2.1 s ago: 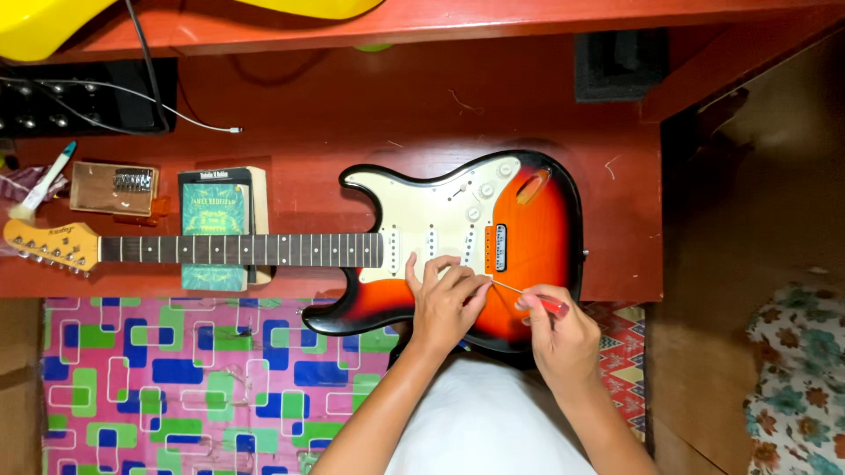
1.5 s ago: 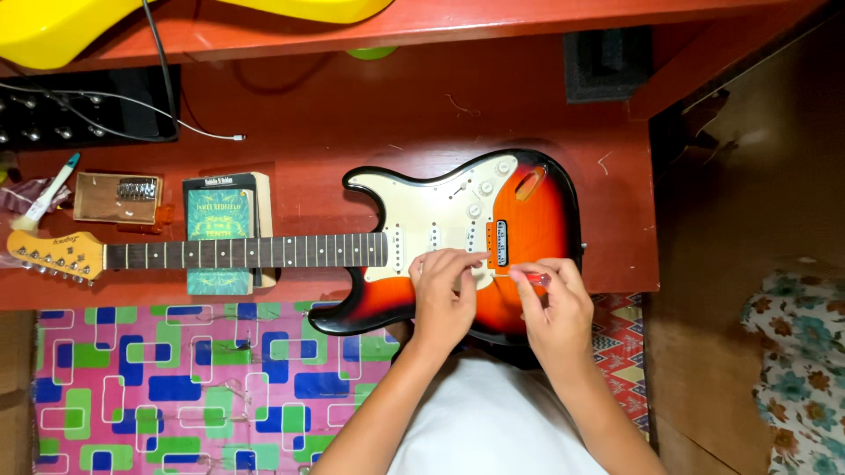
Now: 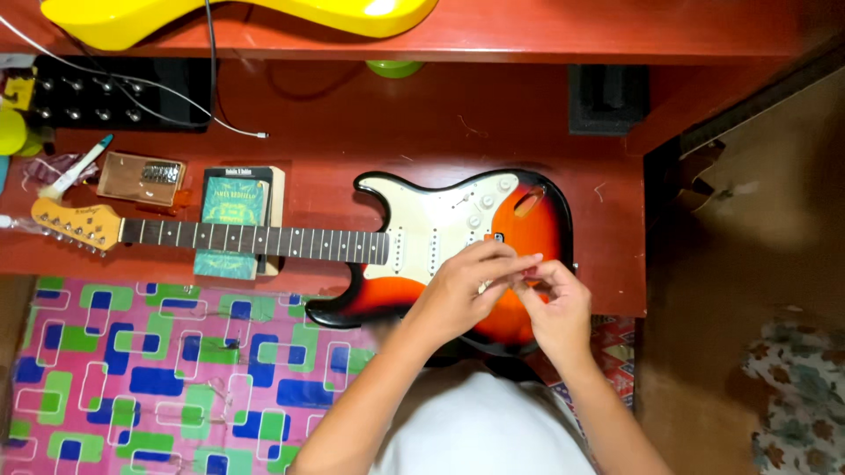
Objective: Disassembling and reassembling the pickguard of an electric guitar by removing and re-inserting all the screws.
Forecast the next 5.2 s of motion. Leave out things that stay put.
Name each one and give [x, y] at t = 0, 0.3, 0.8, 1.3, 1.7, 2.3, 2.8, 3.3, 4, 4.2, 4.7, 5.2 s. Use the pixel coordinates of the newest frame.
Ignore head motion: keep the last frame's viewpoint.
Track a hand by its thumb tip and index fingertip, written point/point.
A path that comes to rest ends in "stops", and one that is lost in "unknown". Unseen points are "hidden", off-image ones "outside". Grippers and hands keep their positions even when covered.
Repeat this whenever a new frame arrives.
left hand: [515, 272]/[535, 258] [530, 278]/[521, 259] [532, 281]/[533, 258] [523, 277]/[528, 262] [518, 273]/[525, 259] [522, 277]/[521, 249] [483, 284]/[486, 281] [486, 283]/[483, 281] [487, 284]/[484, 282] [487, 285]/[482, 282] [457, 273]/[451, 271] [301, 218]/[302, 217]
right hand: [516, 278]/[524, 271] [514, 280]/[507, 257] [515, 281]/[512, 256] [512, 287]/[525, 250] [510, 291]/[527, 253] [498, 270]/[505, 261] [521, 267]/[527, 248] [524, 260]/[524, 232] [533, 271]/[528, 247] [528, 272]/[522, 263] [542, 237]/[527, 238] [383, 190]/[379, 194]

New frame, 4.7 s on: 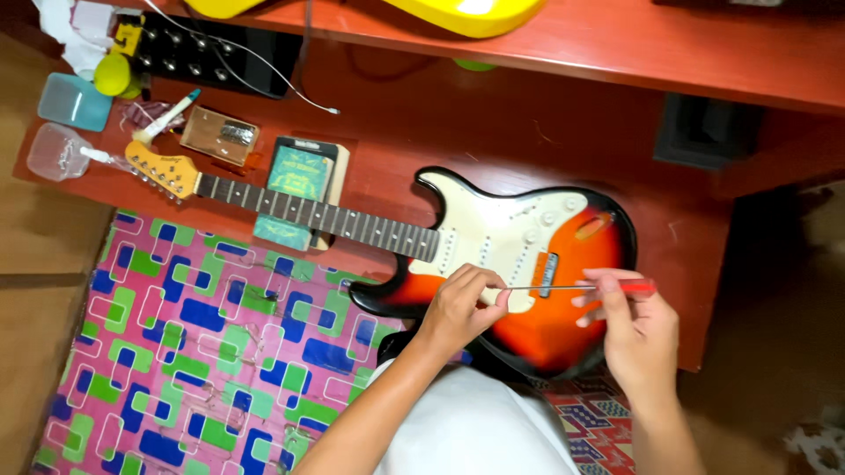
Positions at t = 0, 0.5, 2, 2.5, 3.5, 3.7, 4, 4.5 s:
left hand: [505, 294]/[500, 292] [360, 207]/[361, 206] [315, 190]/[311, 184] [315, 191]/[311, 183] [436, 272]/[445, 227] [432, 272]/[440, 231] [428, 278]/[433, 245] [388, 203]/[389, 178]
right hand: [606, 279]/[588, 275] [447, 199]/[442, 201] [432, 161]/[432, 169] [432, 163]/[433, 169] [427, 154]/[433, 159] [424, 160]/[429, 169] [411, 164]/[415, 175] [407, 166]/[409, 155]

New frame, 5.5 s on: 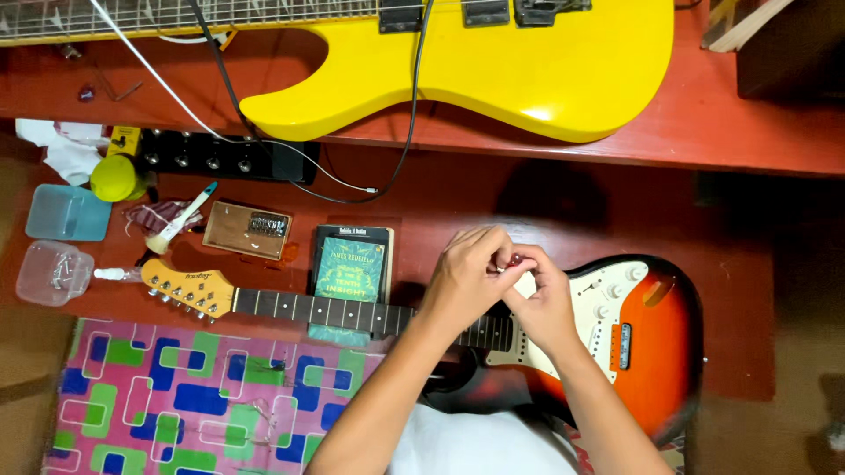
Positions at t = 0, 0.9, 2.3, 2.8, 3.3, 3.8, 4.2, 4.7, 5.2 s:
left hand: [523, 262]/[510, 257] [531, 265]/[520, 247] [490, 261]/[500, 252] [489, 266]/[491, 263] [453, 278]/[454, 274] [362, 281]/[363, 279] [365, 281]/[370, 268] [368, 282]/[372, 266] [469, 364]/[470, 349]
right hand: [500, 270]/[507, 248] [500, 268]/[507, 246] [522, 255]/[534, 234] [537, 250]/[550, 226] [565, 247]/[554, 228] [533, 296]/[530, 279] [551, 329]/[550, 312] [581, 360]/[573, 343] [546, 385]/[535, 376]

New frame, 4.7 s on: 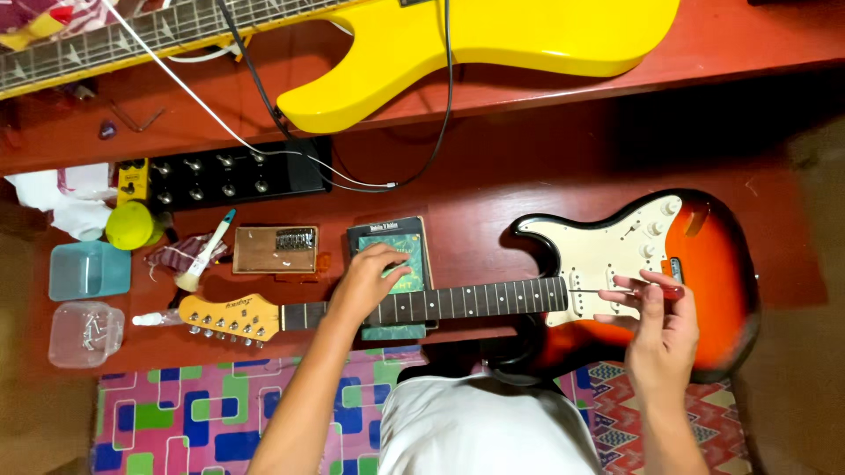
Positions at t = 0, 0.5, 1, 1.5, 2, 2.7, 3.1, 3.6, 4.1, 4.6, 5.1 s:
left hand: [410, 272]/[409, 256] [534, 325]/[531, 311] [550, 325]/[553, 323] [551, 325]/[556, 318] [548, 318]/[559, 298] [614, 317]/[605, 299] [621, 308]/[612, 291] [619, 326]/[617, 312] [602, 339]/[603, 325] [615, 332]/[617, 314] [626, 327]/[613, 311]
right hand: [655, 288]/[638, 277] [621, 325]/[605, 321] [610, 340]/[598, 336] [611, 349]/[598, 344] [596, 329]/[592, 305] [587, 316]/[585, 288] [591, 311]/[577, 286] [593, 326]/[586, 295] [580, 340]/[592, 307] [585, 331]/[589, 310] [580, 329]/[577, 308]

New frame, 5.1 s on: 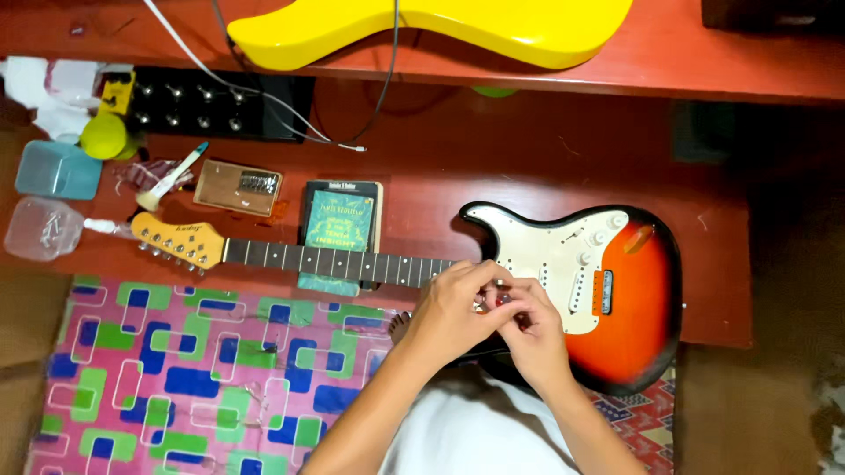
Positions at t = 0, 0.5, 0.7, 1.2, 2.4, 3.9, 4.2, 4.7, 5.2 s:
left hand: [518, 308]/[508, 291] [508, 307]/[511, 281] [506, 310]/[497, 292] [512, 310]/[501, 278] [480, 307]/[479, 303] [350, 233]/[357, 206] [352, 230]/[364, 221] [349, 227]/[354, 215] [420, 255]/[424, 248]
right hand: [492, 311]/[494, 292] [498, 304]/[495, 275] [493, 320]/[494, 288] [497, 310]/[500, 291] [532, 289]/[533, 271] [527, 290]/[531, 277] [525, 298]/[530, 286] [529, 299]/[535, 288] [665, 346]/[665, 337]

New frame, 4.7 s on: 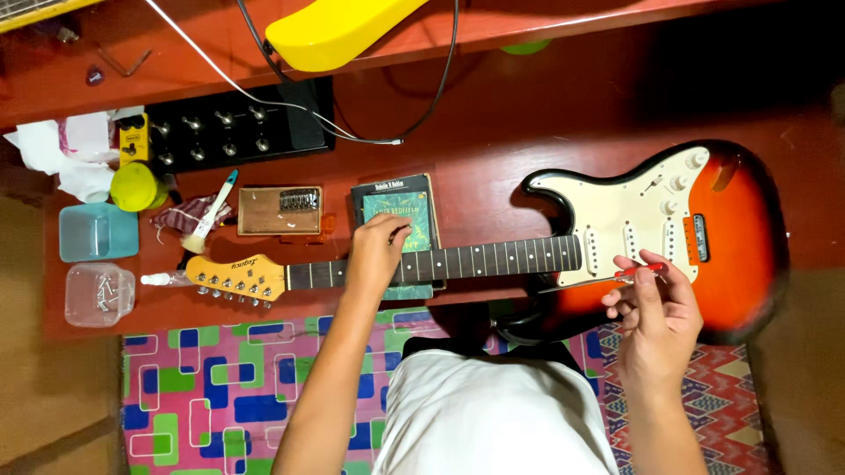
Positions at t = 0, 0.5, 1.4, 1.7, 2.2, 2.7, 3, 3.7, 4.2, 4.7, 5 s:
left hand: [409, 233]/[412, 219] [501, 247]/[504, 239] [723, 207]/[720, 192] [721, 165]/[714, 150] [715, 159]/[715, 154] [727, 157]/[729, 142] outside outside outside outside outside
right hand: [645, 272]/[644, 259] [805, 292]/[796, 282] [839, 173]/[828, 172] outside/[837, 129] [836, 118]/[828, 122] [832, 110]/[830, 114] [798, 123]/[812, 115] [783, 128]/[796, 114] [787, 131]/[795, 112] [787, 137]/[794, 115] [771, 141]/[792, 119]

